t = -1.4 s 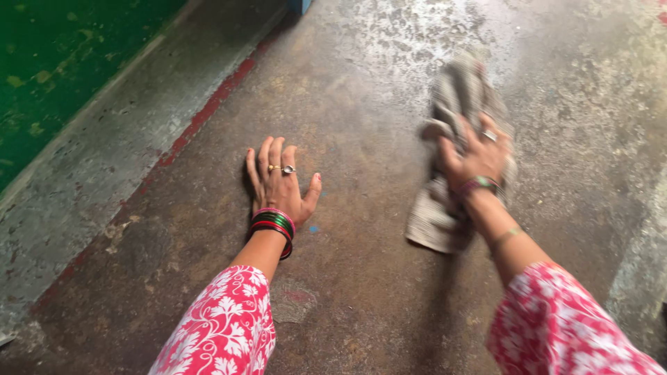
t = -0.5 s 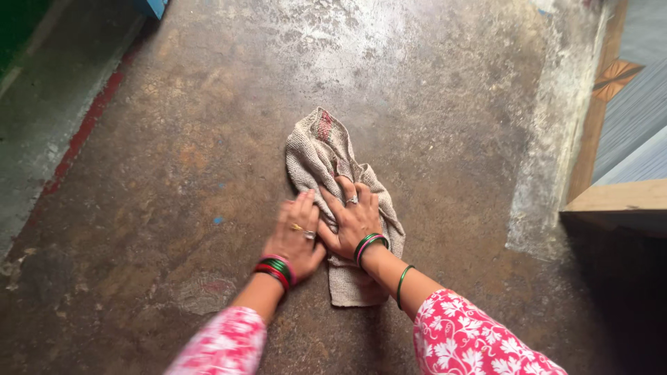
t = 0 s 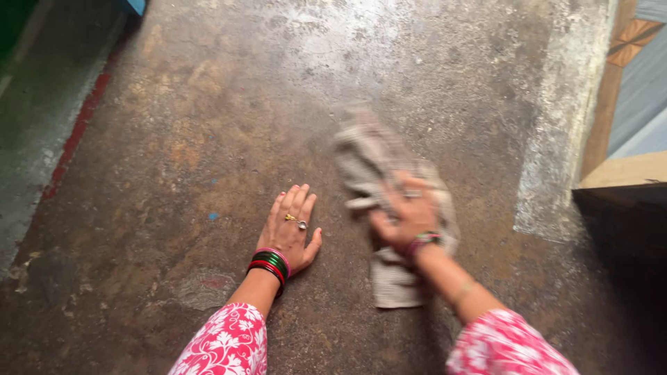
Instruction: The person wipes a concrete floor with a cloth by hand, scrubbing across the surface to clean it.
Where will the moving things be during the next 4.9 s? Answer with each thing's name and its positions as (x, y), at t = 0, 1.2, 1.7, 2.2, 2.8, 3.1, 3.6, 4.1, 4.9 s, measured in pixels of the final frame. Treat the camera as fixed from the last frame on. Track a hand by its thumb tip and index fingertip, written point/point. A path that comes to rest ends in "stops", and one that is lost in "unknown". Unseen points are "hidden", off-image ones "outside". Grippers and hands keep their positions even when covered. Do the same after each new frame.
beige cleaning cloth: (399, 206) (486, 124) (509, 222) (359, 230) (467, 251) (367, 244) (466, 189) (424, 244) (422, 162)
left hand: (318, 229)/(310, 193) (315, 223)/(308, 193) (313, 223)/(304, 193) (305, 225)/(300, 202) (312, 226)/(307, 197) (309, 228)/(304, 200) (308, 226)/(303, 198) (308, 224)/(307, 195) (311, 220)/(308, 194)
right hand: (378, 214)/(385, 184) (477, 109)/(498, 93) (494, 210)/(525, 196) (344, 233)/(345, 202) (446, 243)/(472, 218) (353, 258)/(358, 228) (446, 177)/(472, 158) (410, 239)/(426, 214) (408, 154)/(420, 137)

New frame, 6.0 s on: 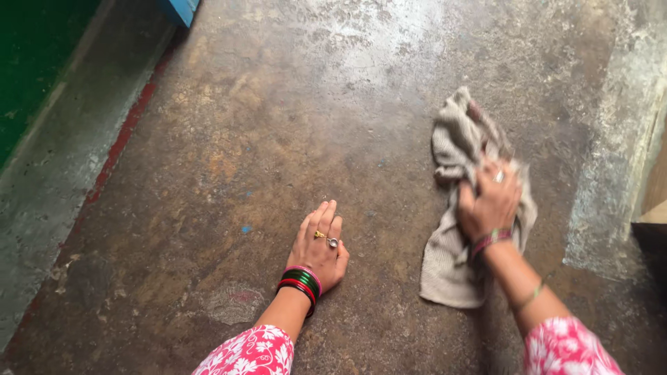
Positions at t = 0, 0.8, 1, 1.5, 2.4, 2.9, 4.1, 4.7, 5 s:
beige cleaning cloth: (476, 200) (513, 170) (353, 186) (561, 191) (374, 230) (249, 257) (222, 148) (159, 198) (158, 197)
left hand: (339, 246)/(338, 217) (341, 249)/(338, 219) (338, 247)/(333, 220) (339, 243)/(333, 218) (193, 239)/(157, 223) (194, 244)/(168, 226) (191, 241)/(156, 222) (196, 241)/(159, 224) (198, 242)/(162, 227)
right hand: (465, 185)/(472, 170) (491, 138)/(512, 124) (336, 194)/(333, 161) (542, 162)/(579, 165) (344, 235)/(349, 209) (224, 266)/(233, 238) (187, 149)/(191, 119) (152, 202)/(151, 180) (220, 172)/(217, 154)

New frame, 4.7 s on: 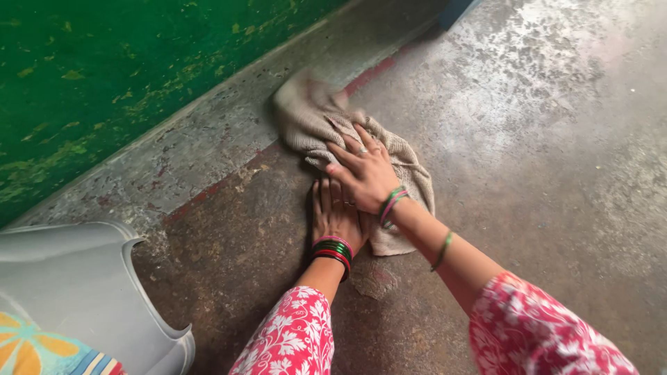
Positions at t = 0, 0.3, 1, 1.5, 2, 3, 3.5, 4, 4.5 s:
beige cleaning cloth: (354, 154) (361, 154) (349, 160) (253, 177) (268, 275) (292, 274) (191, 232) (286, 279) (259, 190)
left hand: (367, 206)/(345, 175) (368, 208)/(347, 180) (412, 189)/(411, 156) (289, 173)/(267, 138) (324, 262)/(278, 234) (348, 265)/(324, 228) (229, 209)/(185, 194) (346, 279)/(314, 243) (307, 193)/(285, 155)
right hand: (353, 155)/(354, 136) (434, 164)/(434, 148) (404, 203)/(427, 167) (400, 203)/(430, 173) (398, 206)/(429, 180) (393, 224)/(420, 193) (394, 225)/(421, 195) stops

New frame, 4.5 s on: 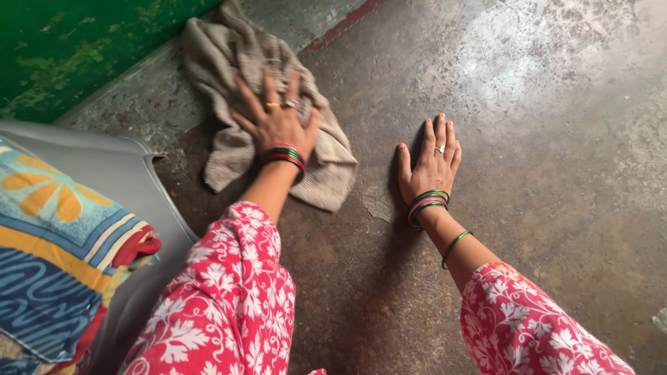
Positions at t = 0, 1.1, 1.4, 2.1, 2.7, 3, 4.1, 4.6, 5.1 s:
beige cleaning cloth: (266, 109) (292, 151) (341, 134) (428, 209) (418, 127) (415, 64) (432, 149) (620, 139) (482, 210)
left hand: (314, 113)/(292, 71) (302, 115)/(287, 108) (317, 111)/(308, 101) (389, 141)/(378, 121) (394, 147)/(379, 115) (389, 145)/(374, 115) (392, 144)/(378, 109) stops
right hand: (402, 148)/(432, 120) (290, 206)/(291, 172) (339, 168)/(335, 137) (394, 219)/(415, 192) (385, 146)/(391, 139) (387, 85)/(385, 73) (408, 175)/(404, 147) (608, 120)/(625, 102) (462, 229)/(474, 191)

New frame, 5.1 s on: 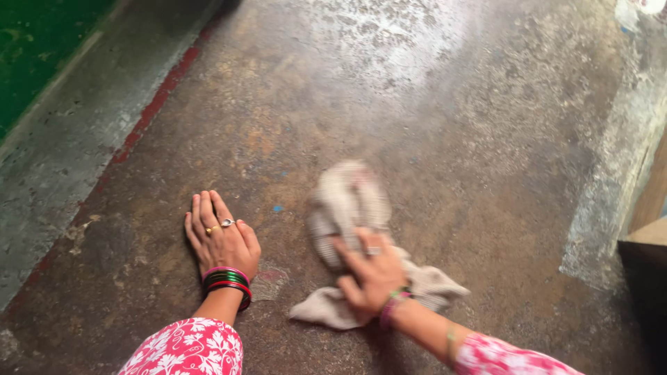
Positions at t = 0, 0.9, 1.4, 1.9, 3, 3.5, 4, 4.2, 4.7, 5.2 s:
beige cleaning cloth: (360, 248) (418, 318) (568, 318) (412, 245) (519, 239) (488, 193) (487, 170) (359, 165) (505, 122) (377, 245)
left hand: (239, 221)/(210, 191) (254, 222)/(222, 197) (361, 256)/(354, 218) (357, 255)/(351, 216) (351, 248)/(349, 208) (349, 248)/(348, 209) (353, 250)/(351, 210) (354, 251)/(344, 221) (350, 239)/(339, 201) (341, 237)/(333, 212)
right hand: (350, 274)/(345, 233) (409, 337)/(405, 298) (562, 311)/(582, 293) (388, 261)/(389, 228) (491, 232)/(516, 210) (485, 203)/(493, 180) (464, 169)/(471, 153) (346, 180)/(345, 161) (502, 119)/(508, 96) (366, 274)/(360, 245)

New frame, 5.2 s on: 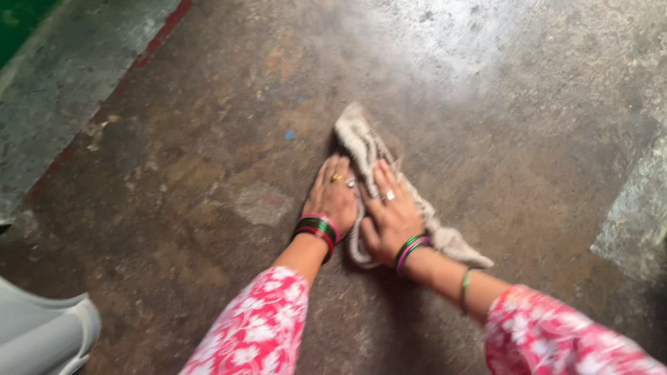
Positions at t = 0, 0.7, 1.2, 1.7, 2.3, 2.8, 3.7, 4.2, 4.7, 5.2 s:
beige cleaning cloth: (388, 196) (335, 217) (101, 139) (55, 153) (35, 159) (69, 176) (105, 147) (224, 161) (156, 189) (204, 222)
left hand: (354, 185)/(350, 160) (136, 229)/(86, 221) (131, 229)/(82, 216) (135, 223)/(83, 214) (138, 220)/(94, 214) (146, 218)/(101, 211) (146, 222)/(78, 212) (126, 220)/(67, 214) (133, 216)/(80, 206) (139, 216)/(83, 208)
right hand: (371, 221)/(371, 193) (300, 242)/(305, 203) (82, 178)/(73, 146) (49, 190)/(26, 167) (35, 204)/(12, 184) (60, 211)/(63, 183) (107, 174)/(90, 146) (195, 162)/(202, 130) (135, 218)/(144, 196) (177, 246)/(185, 223)

